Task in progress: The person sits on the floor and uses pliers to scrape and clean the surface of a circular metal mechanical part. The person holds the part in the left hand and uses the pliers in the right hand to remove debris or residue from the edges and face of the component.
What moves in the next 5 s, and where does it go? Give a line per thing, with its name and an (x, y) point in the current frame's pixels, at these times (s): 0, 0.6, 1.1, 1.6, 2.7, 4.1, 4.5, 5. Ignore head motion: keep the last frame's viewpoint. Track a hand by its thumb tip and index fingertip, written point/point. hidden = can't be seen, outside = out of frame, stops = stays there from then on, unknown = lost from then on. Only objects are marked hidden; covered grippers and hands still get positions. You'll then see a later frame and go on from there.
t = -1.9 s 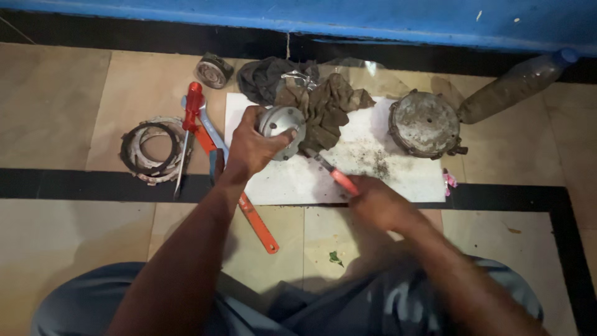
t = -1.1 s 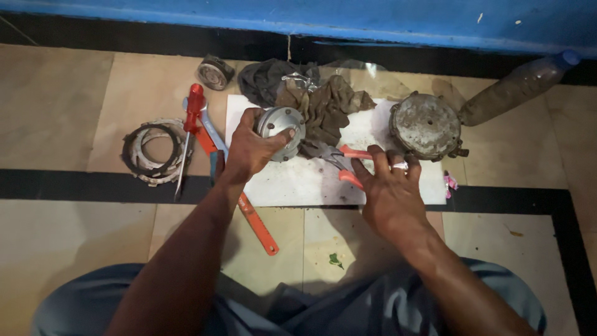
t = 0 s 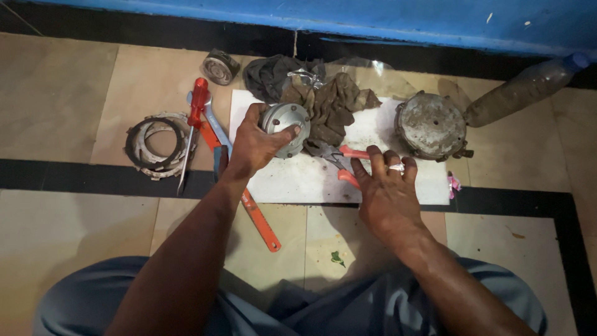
pliers with orange-pink handles: (347, 163) (343, 169) (356, 164) (348, 164) (346, 173) (339, 173) (334, 179) (349, 162)
right hand: (371, 193)/(357, 160) (366, 202)/(352, 177) (379, 201)/(362, 167) (372, 193)/(357, 161) (361, 214)/(344, 178) (359, 196)/(348, 181) (353, 191)/(328, 193) (370, 190)/(358, 159)

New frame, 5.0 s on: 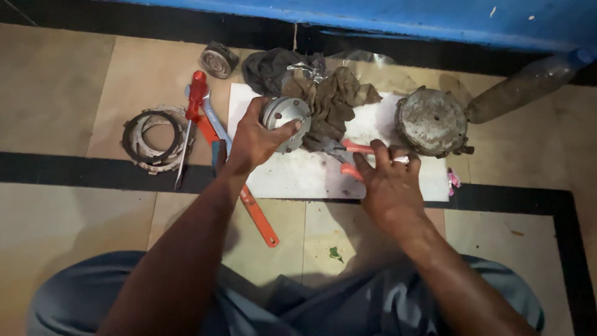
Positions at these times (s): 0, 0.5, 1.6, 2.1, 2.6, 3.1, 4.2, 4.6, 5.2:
pliers with orange-pink handles: (350, 158) (347, 160) (338, 175) (349, 159) (348, 157) (347, 158) (356, 160) (347, 158) (344, 163)
right hand: (371, 186)/(359, 156) (372, 189)/(356, 159) (349, 202)/(334, 184) (373, 190)/(356, 157) (372, 186)/(355, 155) (368, 183)/(354, 154) (375, 185)/(358, 159) (371, 186)/(355, 155) (360, 185)/(354, 163)

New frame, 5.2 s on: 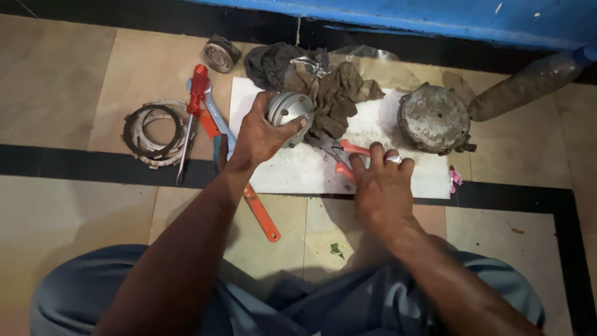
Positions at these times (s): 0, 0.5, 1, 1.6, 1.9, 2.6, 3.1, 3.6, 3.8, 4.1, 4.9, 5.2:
round silver metal part with bolts: (289, 118) (289, 118) (290, 118) (288, 117) (289, 117) (291, 117) (289, 117) (283, 105) stops
pliers with orange-pink handles: (346, 158) (342, 162) (344, 165) (350, 152) (348, 152) (341, 161) (331, 171) (345, 137) (346, 139) (346, 140) (342, 163) (348, 143)
left hand: (303, 123)/(275, 97) (303, 121)/(280, 97) (302, 120)/(281, 97) (301, 119)/(276, 94) (303, 120)/(276, 95) (304, 124)/(284, 97) (305, 123)/(282, 94) (296, 120)/(286, 78) (291, 121)/(285, 80) (294, 123)/(284, 82) (294, 125)/(292, 84) (299, 121)/(289, 80)
right hand: (362, 180)/(356, 158) (349, 175)/(352, 164) (347, 193)/(345, 176) (363, 171)/(354, 150) (370, 174)/(353, 149) (348, 177)/(347, 163) (337, 185)/(325, 183) (367, 173)/(348, 133) (372, 176)/(349, 137) (375, 172)/(352, 139) (351, 197)/(338, 171) (369, 180)/(352, 144)

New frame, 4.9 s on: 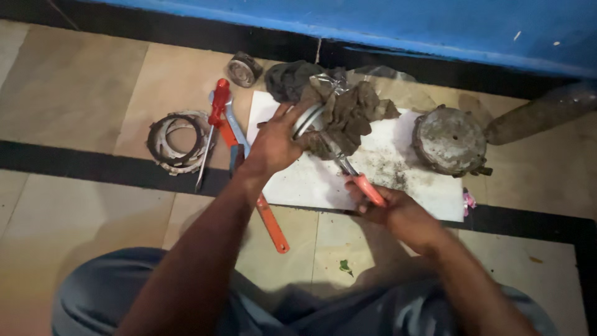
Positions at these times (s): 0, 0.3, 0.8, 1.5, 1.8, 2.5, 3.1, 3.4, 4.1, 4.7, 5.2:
pliers with orange-pink handles: (356, 178) (363, 159) (357, 159) (350, 175) (360, 167) (357, 157) (351, 173) (350, 177) (357, 158) (354, 164) (367, 158)
right hand: (364, 212)/(352, 185) (382, 196)/(367, 160) (380, 197)/(362, 159) (366, 214)/(348, 189) (379, 200)/(362, 170) (378, 193)/(361, 157) (367, 203)/(352, 187) (366, 208)/(349, 191) (379, 195)/(363, 157) (368, 201)/(357, 171) (367, 184)/(366, 160)

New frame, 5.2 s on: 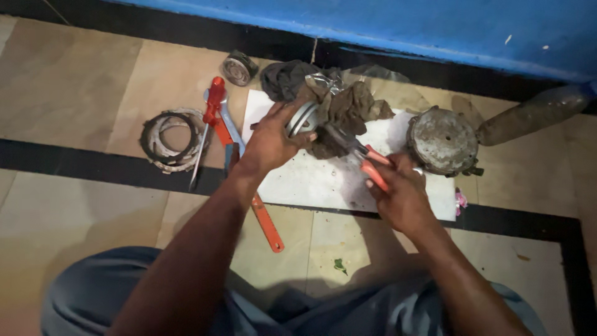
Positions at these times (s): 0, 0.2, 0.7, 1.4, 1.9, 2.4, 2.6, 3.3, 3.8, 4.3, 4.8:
pliers with orange-pink handles: (367, 158) (358, 153) (356, 156) (350, 169) (363, 167) (357, 158) (355, 158) (352, 161) (348, 176) (357, 157) (354, 156)
left hand: (313, 140)/(305, 99) (314, 140)/(306, 97) (309, 139)/(304, 98) (311, 147)/(317, 103) (315, 140)/(310, 97) (310, 142)/(306, 100) (312, 141)/(308, 98) (310, 141)/(309, 97) (307, 144)/(312, 100) (310, 138)/(305, 99) (310, 138)/(306, 96)
right hand: (366, 184)/(365, 160) (363, 184)/(360, 155) (367, 185)/(358, 156) (363, 198)/(359, 186) (363, 194)/(357, 171) (372, 189)/(360, 157) (368, 190)/(359, 156) (365, 195)/(354, 167) (357, 196)/(344, 193) (369, 187)/(361, 152) (369, 188)/(358, 151)

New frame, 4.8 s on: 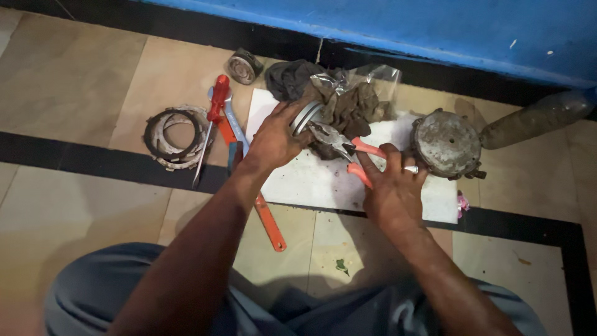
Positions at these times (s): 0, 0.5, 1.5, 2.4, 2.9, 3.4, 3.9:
round silver metal part with bolts: (304, 119) (308, 122) (303, 124) (342, 155) (299, 129) (300, 128) (299, 137)
pliers with orange-pink handles: (357, 156) (351, 171) (373, 148) (387, 137) (378, 149) (380, 152) (374, 162)
left hand: (313, 136)/(309, 94) (314, 144)/(318, 99) (305, 118)/(290, 99) (339, 147)/(344, 136) (271, 92)/(312, 106) (279, 87)/(322, 106) (280, 80)/(324, 122)
right hand: (372, 188)/(361, 150) (355, 194)/(354, 190) (368, 169)/(362, 162) (363, 170)/(364, 151) (385, 173)/(377, 152) (384, 176)/(375, 146) (389, 181)/(370, 156)

